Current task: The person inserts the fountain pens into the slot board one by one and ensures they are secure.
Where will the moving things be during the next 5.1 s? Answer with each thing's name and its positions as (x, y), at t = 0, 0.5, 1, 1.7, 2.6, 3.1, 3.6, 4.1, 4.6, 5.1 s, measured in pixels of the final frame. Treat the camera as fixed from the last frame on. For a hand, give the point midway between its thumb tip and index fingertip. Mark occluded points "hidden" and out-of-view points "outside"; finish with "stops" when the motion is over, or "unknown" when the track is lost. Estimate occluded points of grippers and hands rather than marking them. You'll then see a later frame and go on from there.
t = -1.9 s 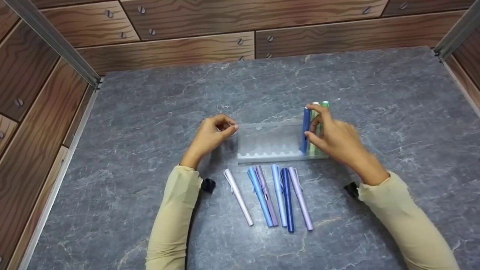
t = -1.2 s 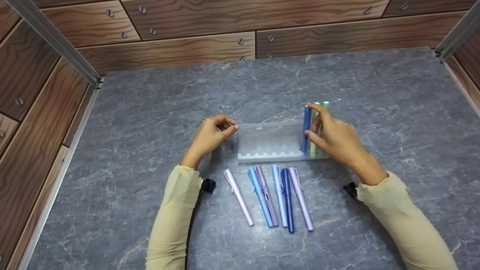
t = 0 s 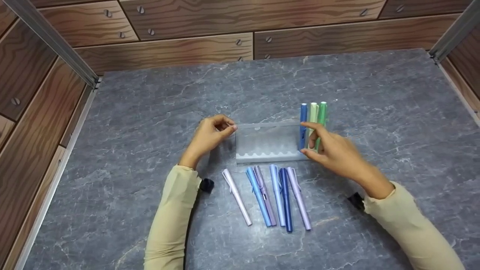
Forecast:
lavender fountain pen: (299, 198) (299, 198) (299, 198) (299, 198) (299, 198) (299, 198) (299, 199) (302, 196) (304, 190) (306, 186)
right hand: (306, 141) (302, 160) (301, 173) (300, 182) (300, 182) (301, 182) (300, 181) (301, 178) (302, 175) (304, 171)

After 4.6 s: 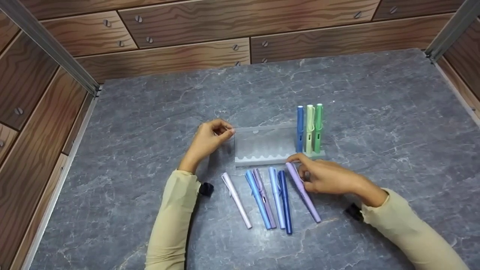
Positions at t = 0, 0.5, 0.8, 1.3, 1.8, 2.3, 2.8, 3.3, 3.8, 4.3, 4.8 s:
lavender fountain pen: (303, 192) (304, 188) (304, 185) (305, 178) (304, 163) (302, 153) (301, 142) (302, 134) (298, 131) (296, 130) (292, 133)
right hand: (301, 177) (303, 173) (305, 169) (308, 161) (308, 148) (308, 139) (310, 132) (312, 125) (308, 122) (304, 123) (300, 127)

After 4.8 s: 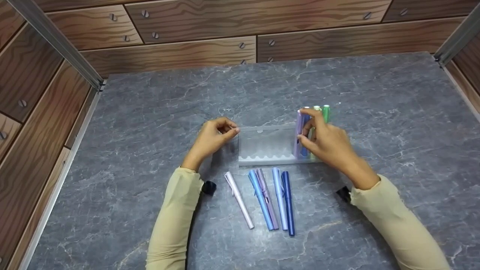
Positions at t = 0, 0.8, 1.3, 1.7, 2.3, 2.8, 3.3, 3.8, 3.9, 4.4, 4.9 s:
right hand: (306, 128) (303, 128) (303, 127) (301, 131) (301, 148) (299, 165) (294, 179) (290, 185) stops

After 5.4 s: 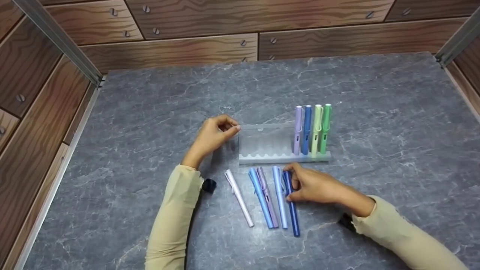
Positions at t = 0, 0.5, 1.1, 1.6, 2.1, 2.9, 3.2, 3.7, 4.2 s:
navy blue fountain pen: (292, 203) (293, 204) (295, 201) (298, 195) (297, 184) (293, 153) (293, 144) (294, 133) (294, 132)
right hand: (291, 187) (292, 187) (291, 184) (295, 177) (298, 167) (300, 142) (300, 135) (304, 127) (304, 125)

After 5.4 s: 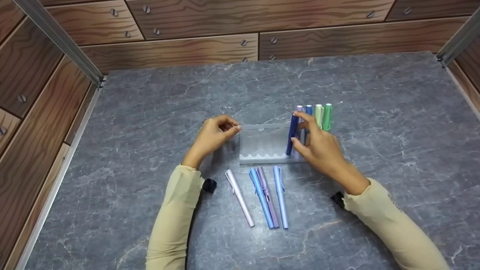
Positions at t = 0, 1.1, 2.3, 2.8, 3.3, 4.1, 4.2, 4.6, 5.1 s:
right hand: (300, 130) (297, 127) (290, 163) (287, 175) (286, 180) stops

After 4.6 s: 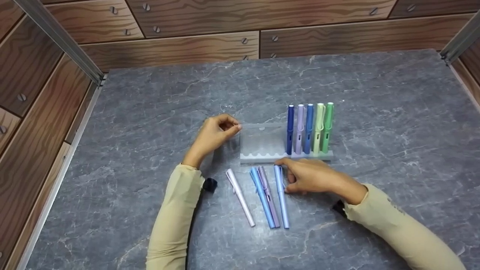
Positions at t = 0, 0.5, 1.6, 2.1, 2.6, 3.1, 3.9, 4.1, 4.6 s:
pale periwinkle fountain pen: (282, 197) (282, 196) (287, 193) (290, 189) (294, 184) (293, 174) (289, 149) (288, 143) (287, 134)
right hand: (287, 180) (287, 180) (289, 176) (290, 173) (295, 167) (297, 159) (297, 137) (296, 133) (296, 126)

